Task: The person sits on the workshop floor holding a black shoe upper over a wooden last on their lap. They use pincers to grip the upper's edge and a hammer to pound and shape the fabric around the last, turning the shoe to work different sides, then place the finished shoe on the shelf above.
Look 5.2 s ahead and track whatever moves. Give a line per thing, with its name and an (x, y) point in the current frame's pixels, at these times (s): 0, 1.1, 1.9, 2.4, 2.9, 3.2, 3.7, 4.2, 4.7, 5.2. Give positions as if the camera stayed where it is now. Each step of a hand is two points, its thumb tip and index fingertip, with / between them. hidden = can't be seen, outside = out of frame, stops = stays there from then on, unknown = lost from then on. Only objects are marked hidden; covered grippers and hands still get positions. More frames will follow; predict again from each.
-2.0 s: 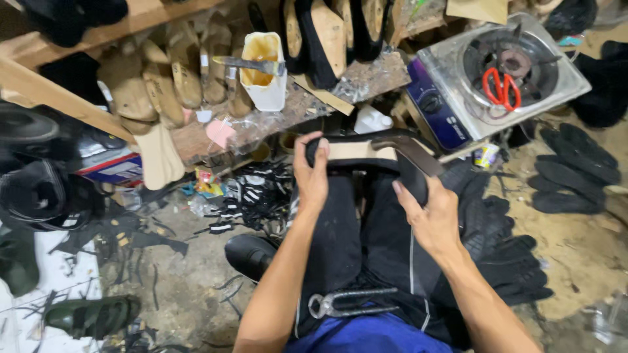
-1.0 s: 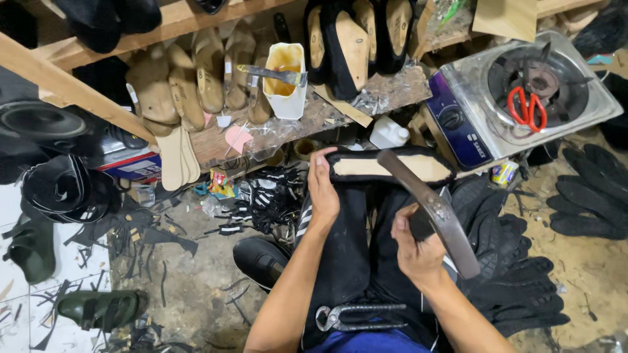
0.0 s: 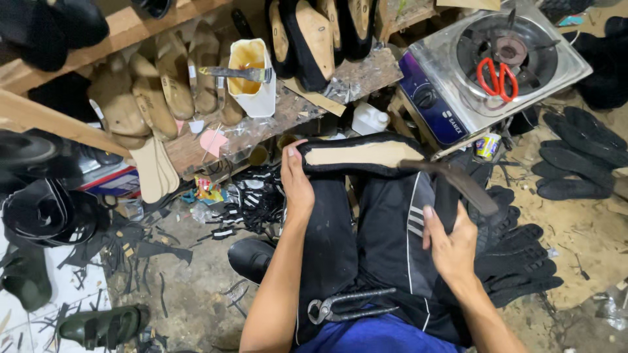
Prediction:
black shoe upper on wooden last: (361, 155) (359, 209) (394, 199) (368, 206) (366, 213) (365, 229) (348, 221) (349, 223) (353, 222) (353, 227)
curved metal hammer with black handle: (451, 181) (444, 311) stops
left hand: (290, 151)/(306, 145) (393, 245)/(354, 168) (326, 196)/(308, 160) (330, 179)/(346, 148) (356, 190)/(345, 158) (307, 184)/(326, 147) (289, 165)/(349, 155) (291, 166)/(356, 160) (339, 181)/(352, 154) (291, 169)/(367, 161)
right hand: (430, 212)/(432, 217) (366, 209)/(370, 167) (470, 203)/(443, 179) (415, 225)/(384, 222) (411, 229)/(383, 225) (419, 286)/(367, 245) (362, 291)/(381, 241) (359, 291)/(379, 244) (360, 288)/(383, 244) (360, 292)/(386, 253)

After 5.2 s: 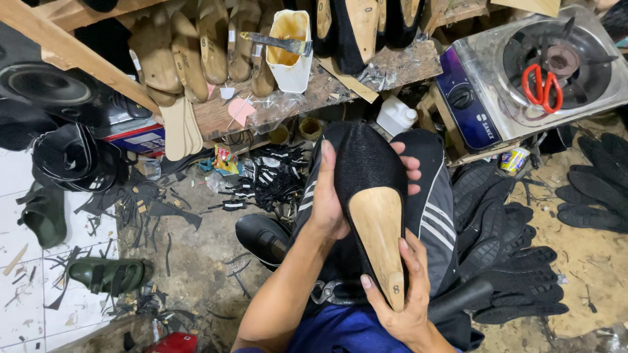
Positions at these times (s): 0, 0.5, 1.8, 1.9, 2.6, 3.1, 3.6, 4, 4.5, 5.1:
black shoe upper on wooden last: (373, 210) (371, 210) (372, 209) (372, 209) (373, 209) (373, 209) (373, 209) (373, 209) (395, 214) (387, 157)
curved metal hammer with black handle: (456, 299) (456, 299) (456, 299) (456, 299) (456, 299) (456, 299) (456, 299) (456, 299) (456, 299) (415, 313)
left hand: (322, 142)/(399, 146) (324, 140)/(395, 150) (330, 139)/(399, 150) (330, 139)/(399, 150) (331, 139)/(400, 151) (332, 140)/(400, 152) (332, 139)/(400, 152) (333, 140)/(399, 153) (342, 147)/(396, 146) (401, 172)/(402, 128)
right hand: (367, 277)/(401, 241) (365, 277)/(398, 239) (365, 276)/(399, 239) (365, 276)/(399, 239) (364, 275)/(398, 240) (365, 275)/(398, 240) (365, 274)/(398, 239) (365, 275)/(399, 239) (421, 284)/(387, 233) (433, 306)/(438, 288)

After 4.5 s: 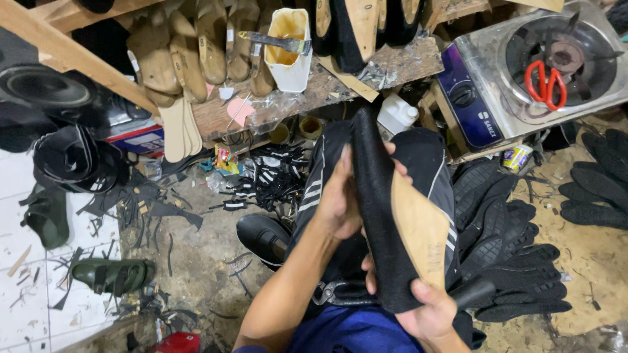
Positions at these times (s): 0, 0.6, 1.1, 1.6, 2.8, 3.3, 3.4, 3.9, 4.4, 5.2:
black shoe upper on wooden last: (394, 216) (387, 157) (384, 149) (383, 148) (379, 162) (385, 185) (397, 201) (378, 205) (372, 207) (386, 207)
curved metal hammer with black handle: (471, 295) (413, 315) (451, 262) (489, 194) (456, 264) (473, 253) stops
left hand: (340, 148)/(395, 147) (401, 173)/(402, 127) (388, 177)/(396, 112) (383, 177)/(392, 115) (395, 189)/(395, 146) (397, 187)/(411, 158) (380, 180)/(416, 154) (326, 136)/(378, 138) (319, 136)/(379, 139) (313, 131)/(354, 116)
right hand: (421, 287)/(387, 235) (435, 306)/(439, 289) (464, 287)/(466, 256) (463, 215)/(460, 211) (453, 269)/(453, 258) (452, 249)/(459, 227) (440, 264)/(419, 223) (392, 270)/(409, 227) (376, 273)/(408, 233) (437, 248)/(392, 210)

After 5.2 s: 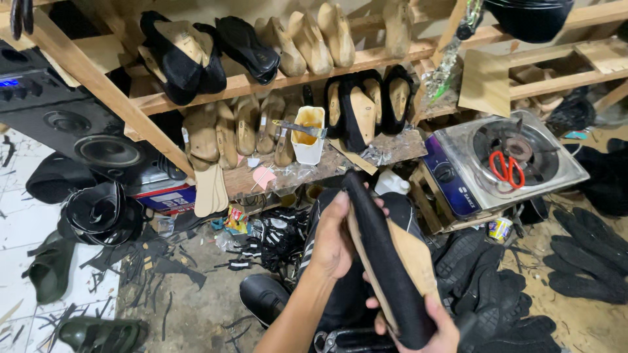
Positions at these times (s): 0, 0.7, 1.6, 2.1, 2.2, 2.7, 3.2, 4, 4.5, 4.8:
black shoe upper on wooden last: (391, 260) (395, 213) (385, 204) (372, 200) (372, 200) (378, 196) (368, 191) (393, 181) (391, 188) (397, 193)
left hand: (339, 199)/(365, 190) (399, 185)/(393, 169) (331, 163)/(370, 155) (329, 165)/(387, 161) (330, 164)/(390, 160) (349, 168)/(402, 171) (334, 165)/(376, 164) (392, 183)/(375, 151) (401, 178)/(382, 147) (389, 175)/(381, 149)
right hand: (433, 296)/(395, 265) (409, 255)/(389, 258) (389, 270)/(399, 235) (366, 269)/(396, 217) (366, 270)/(397, 219) (368, 270)/(422, 208) (380, 266)/(420, 211) (432, 234)/(391, 225) (425, 238)/(384, 237) (430, 241)/(387, 238)

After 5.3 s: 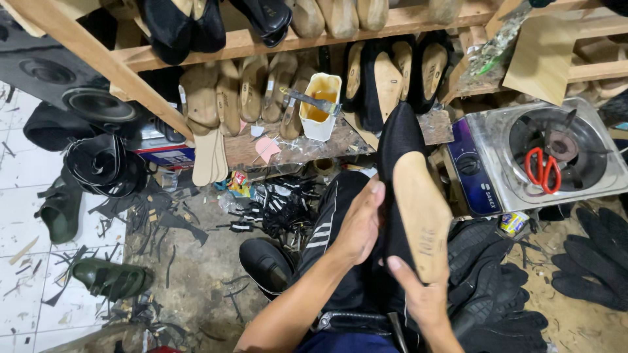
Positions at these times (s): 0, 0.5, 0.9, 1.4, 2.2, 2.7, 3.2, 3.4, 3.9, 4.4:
black shoe upper on wooden last: (412, 196) (410, 188) (388, 216) (387, 205) (397, 206) (388, 216) (393, 222) (388, 221) (372, 206) (372, 210)
curved metal hammer with black handle: (398, 331) (398, 331) (398, 331) (398, 331) (480, 283) (456, 289) (404, 340) stops
left hand: (378, 187)/(388, 165) (401, 221)/(415, 170) (360, 213)/(354, 185) (349, 195)/(345, 180) (361, 195)/(354, 181) (356, 217)/(348, 195) (381, 199)/(377, 175) (364, 199)/(356, 175) (358, 206)/(346, 187) (358, 214)/(346, 191)
right hand: (390, 260)/(414, 223) (439, 243)/(484, 220) (418, 233)/(445, 209) (435, 224)/(453, 207) (457, 308)/(469, 296) (443, 303)/(438, 303) (458, 214)/(461, 199) (393, 134)/(374, 107) (344, 97)/(329, 103) (344, 84)/(327, 86)

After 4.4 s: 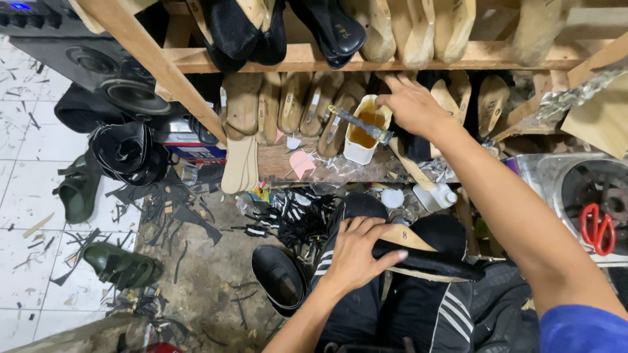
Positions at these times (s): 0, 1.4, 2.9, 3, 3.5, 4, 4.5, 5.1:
black shoe upper on wooden last: (417, 255) (432, 245) (429, 240) (427, 239) (425, 237) (430, 241) (427, 238) (432, 241)
left hand: (402, 257)/(390, 229) (400, 225)/(386, 217) (388, 217)/(383, 214) (384, 215)/(380, 214) (360, 209)/(375, 210) (364, 213)/(380, 212) (362, 212)/(378, 212) (367, 211)/(383, 210)
right hand: (396, 109)/(376, 108) (443, 296)/(450, 256) (408, 261)/(412, 236) (415, 265)/(412, 238) (412, 266)/(403, 239) (414, 270)/(412, 237) (411, 259)/(402, 232) (493, 294)/(475, 260)

